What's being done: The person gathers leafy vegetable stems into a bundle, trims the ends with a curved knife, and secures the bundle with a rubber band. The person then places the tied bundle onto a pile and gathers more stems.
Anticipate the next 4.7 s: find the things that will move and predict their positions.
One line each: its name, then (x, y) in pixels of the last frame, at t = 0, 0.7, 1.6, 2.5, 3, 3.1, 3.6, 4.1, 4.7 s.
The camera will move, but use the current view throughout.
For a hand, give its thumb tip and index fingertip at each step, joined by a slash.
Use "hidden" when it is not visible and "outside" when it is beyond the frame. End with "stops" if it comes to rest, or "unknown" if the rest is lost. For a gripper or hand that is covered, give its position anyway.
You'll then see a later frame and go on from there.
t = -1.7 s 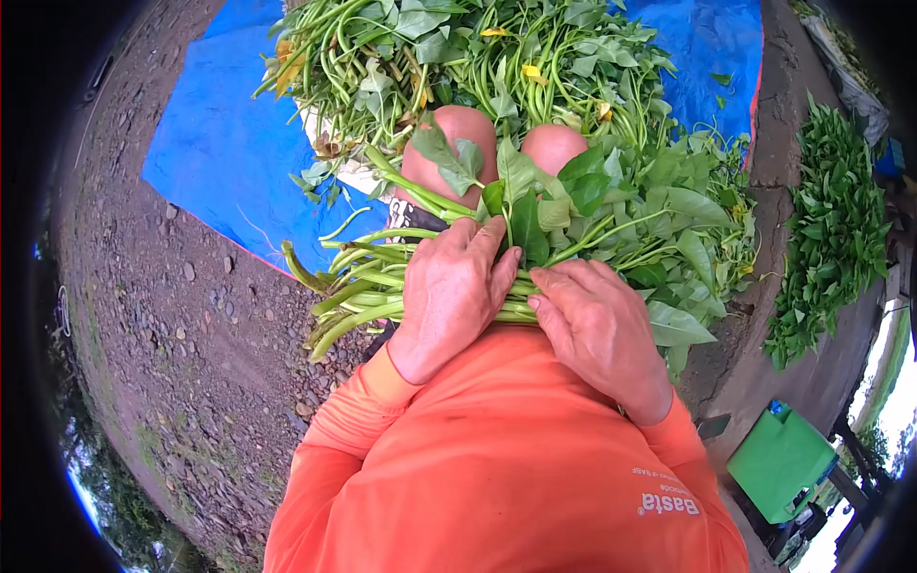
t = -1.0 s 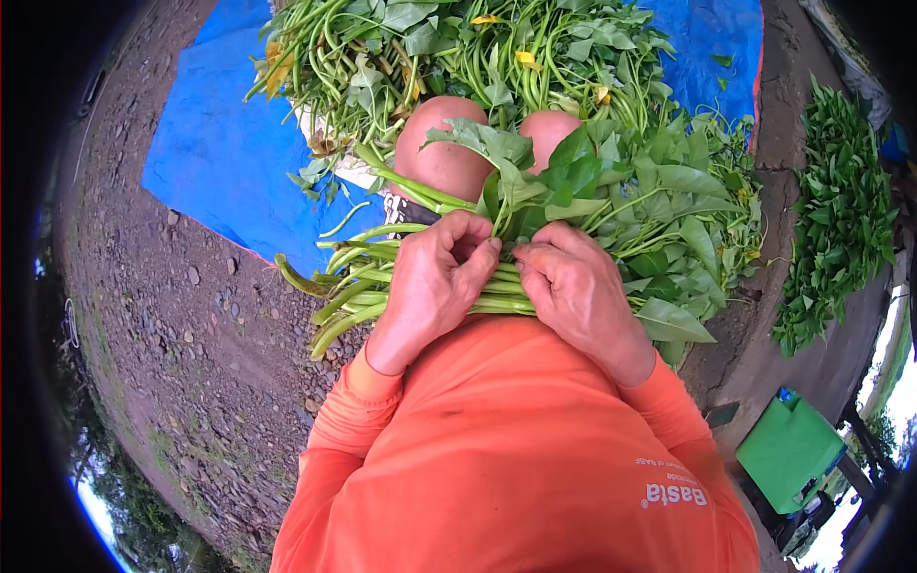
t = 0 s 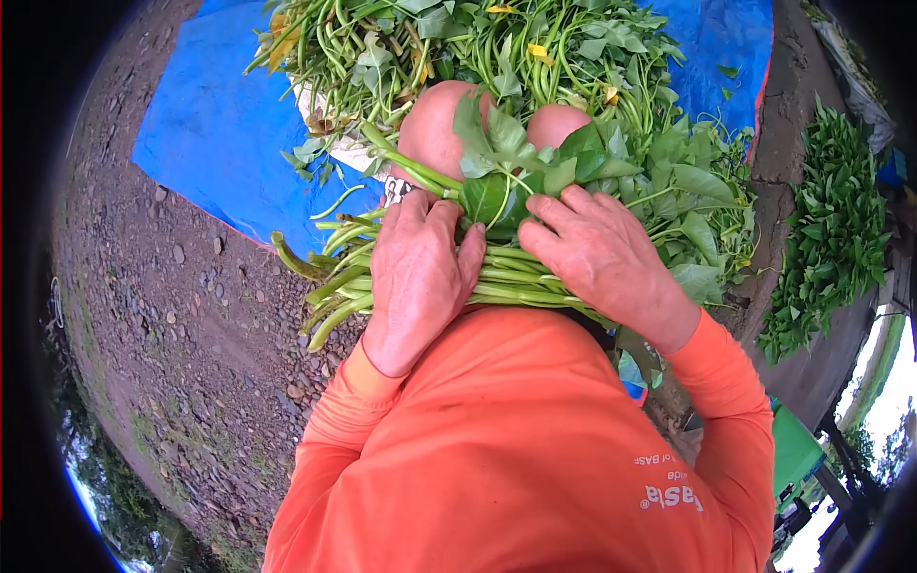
bundle of leafy green stems: (499, 261) (525, 259) (543, 268) (549, 267) (611, 295) (592, 276) (549, 291) (540, 233) (514, 232)
left hand: (470, 229)/(454, 212) (484, 226)/(482, 187) (529, 230)/(503, 190) (567, 174)/(558, 175) (587, 271)/(582, 242) (571, 258)/(568, 233) (582, 249)/(574, 255) (596, 210)/(587, 191) (562, 187)/(560, 187)
right hand: (549, 252)/(553, 249) (644, 169)/(642, 156) (580, 268)/(586, 266) (599, 284)/(608, 273) (634, 321)/(644, 280) (589, 322)/(593, 293) (578, 327)/(576, 297) (570, 276)/(571, 240) (563, 263)/(549, 228)

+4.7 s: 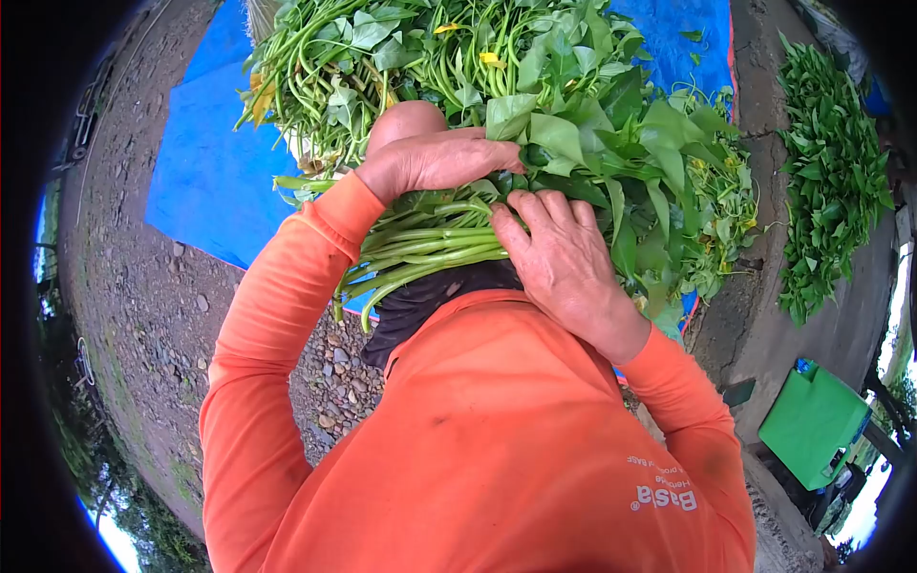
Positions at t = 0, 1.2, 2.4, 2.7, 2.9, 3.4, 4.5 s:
bundle of leafy green stems: (473, 222) (499, 242) (513, 248) (520, 252) (530, 253) (527, 272) (445, 236)
left hand: (510, 172)/(516, 174) (497, 222)/(496, 191) (490, 243)/(502, 200) (492, 248)/(504, 208) (497, 251)/(515, 207) (513, 301)/(523, 246) (375, 249)/(389, 207)
right hand: (522, 242)/(501, 210) (504, 249)/(497, 146) (575, 241)/(545, 181) (597, 246)/(566, 181) (631, 245)/(597, 167) (651, 238)/(675, 202) (456, 270)/(452, 209)

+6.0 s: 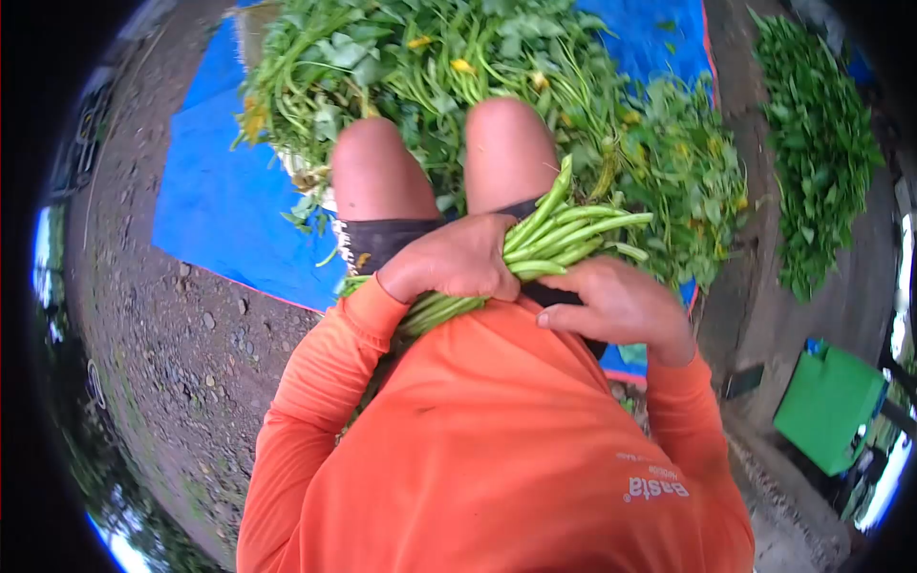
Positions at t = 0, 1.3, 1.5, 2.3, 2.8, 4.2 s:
bundle of leafy green stems: (480, 272) (473, 208) (477, 196) (495, 175) (97, 151) (588, 240)
curved knife: hidden (633, 258) (633, 258) (633, 258) (624, 246) (666, 224)
left hand: (513, 289)/(524, 259) (496, 225)/(516, 215) (508, 203)/(515, 199) (530, 189)/(537, 157) unknown
right hand: (545, 321)/(542, 278) (503, 148)/(500, 111) (499, 129)/(502, 114) (594, 129)/(580, 78) (619, 275)/(629, 275) (677, 290)/(674, 272)

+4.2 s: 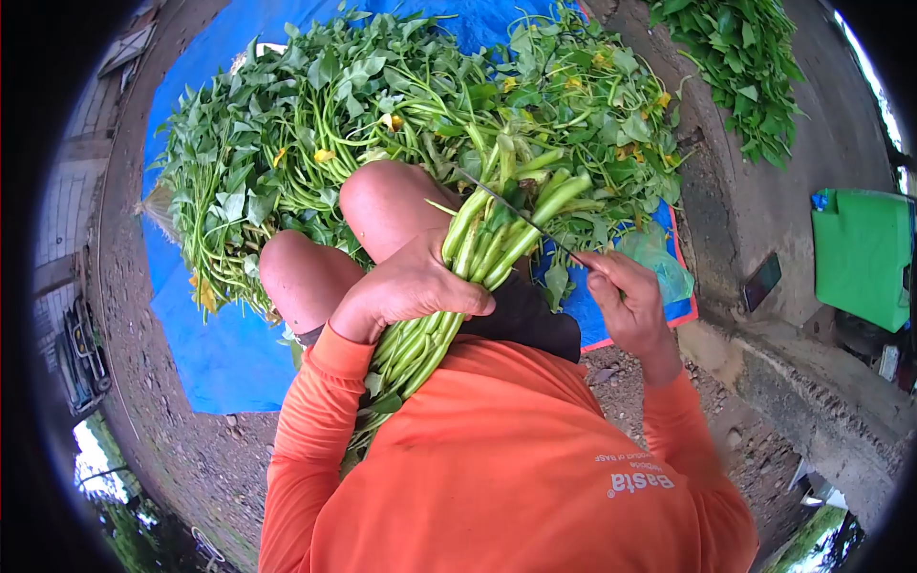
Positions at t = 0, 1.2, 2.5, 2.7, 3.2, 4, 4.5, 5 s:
bundle of leafy green stems: (451, 294) (335, 336) (236, 422) (229, 410) (233, 356) (220, 384) (254, 361) (211, 314)
curved knife: (530, 222) (598, 258) stops
single leafy green stem: hidden hidden (492, 55) (509, 15) (222, 200) (258, 190) (264, 256) (307, 214)
left hand: (489, 319)/(507, 256) (328, 315)/(370, 284) (197, 398)/(195, 374) (198, 387)/(196, 353) (225, 340)/(228, 287) (192, 363)/(175, 300) (264, 365)/(248, 262) (246, 336)/(229, 283)
right hand: (586, 278)/(580, 256) (312, 240)/(308, 192) (527, 83)/(533, 82) (545, 39)/(543, 37) (232, 296)/(237, 275) (339, 247)/(328, 231) (333, 284)/(335, 262) (373, 200)/(405, 199)

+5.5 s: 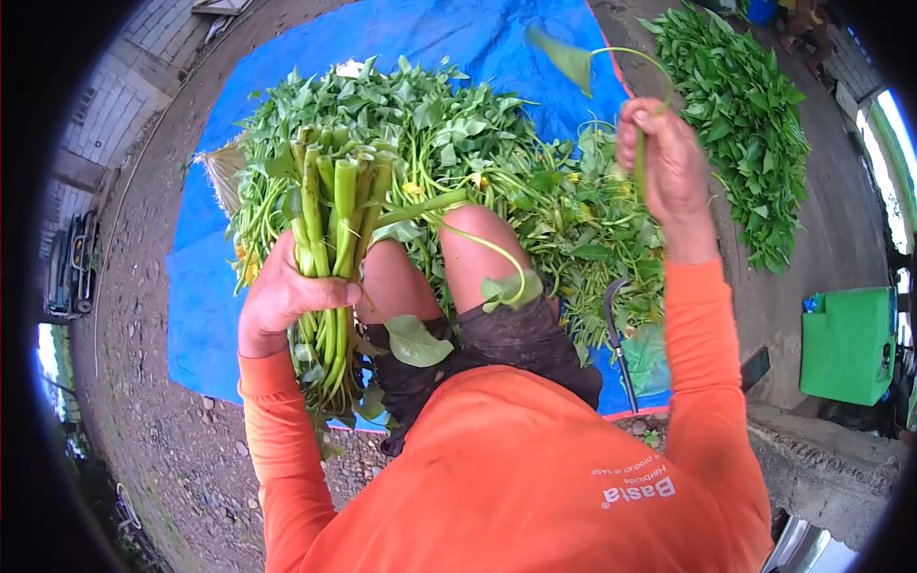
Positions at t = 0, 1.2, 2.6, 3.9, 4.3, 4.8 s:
bundle of leafy green stems: (332, 265) (356, 253) (295, 276) (240, 259) (253, 251) (270, 257)
single leafy green stem: (423, 208) (451, 141) (361, 156) (234, 193) (248, 194) hidden
left hand: (355, 293)/(355, 239) (385, 280)/(383, 227) (297, 282)/(323, 223) (192, 210)/(216, 155) (213, 201)/(240, 142) (223, 197)/(247, 154)
right hand: (638, 114)/(621, 112) (507, 117)/(499, 130) (506, 150)/(512, 131) (268, 229)/(250, 197) (250, 196)/(252, 186) (241, 184)/(274, 140)

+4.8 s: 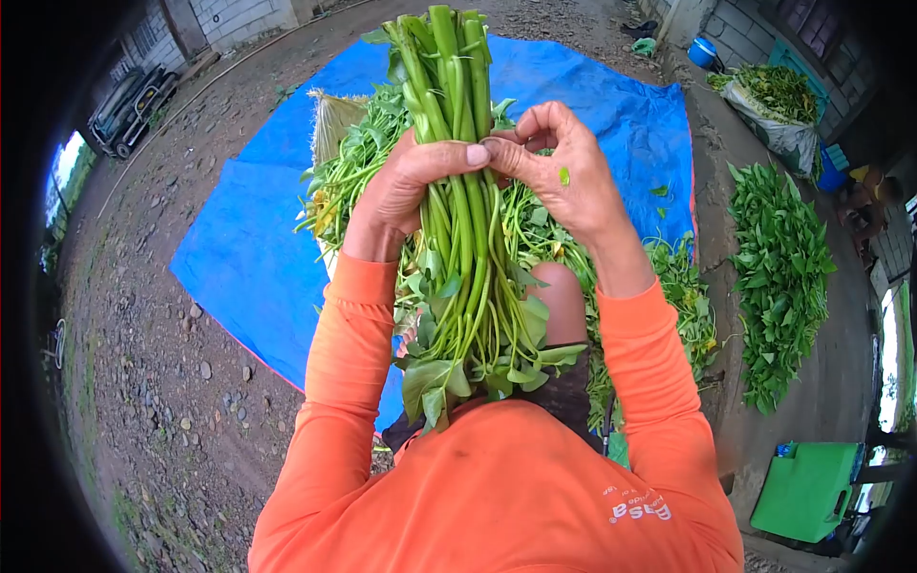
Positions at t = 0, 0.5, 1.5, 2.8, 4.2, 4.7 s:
bundle of leafy green stems: (466, 215) (319, 237) (562, 367) (574, 376) (594, 387) (582, 365)
left hand: (483, 148)/(497, 130) (302, 145)/(309, 134) (571, 378)/(569, 363) (573, 395)/(577, 378) (601, 415)/(605, 399) (595, 404)/(591, 343)
right hand: (485, 148)/(507, 134) (529, 140)/(532, 123) (639, 478)/(642, 474) (633, 471)/(634, 470) (605, 411)/(593, 367) (581, 357)/(578, 336)

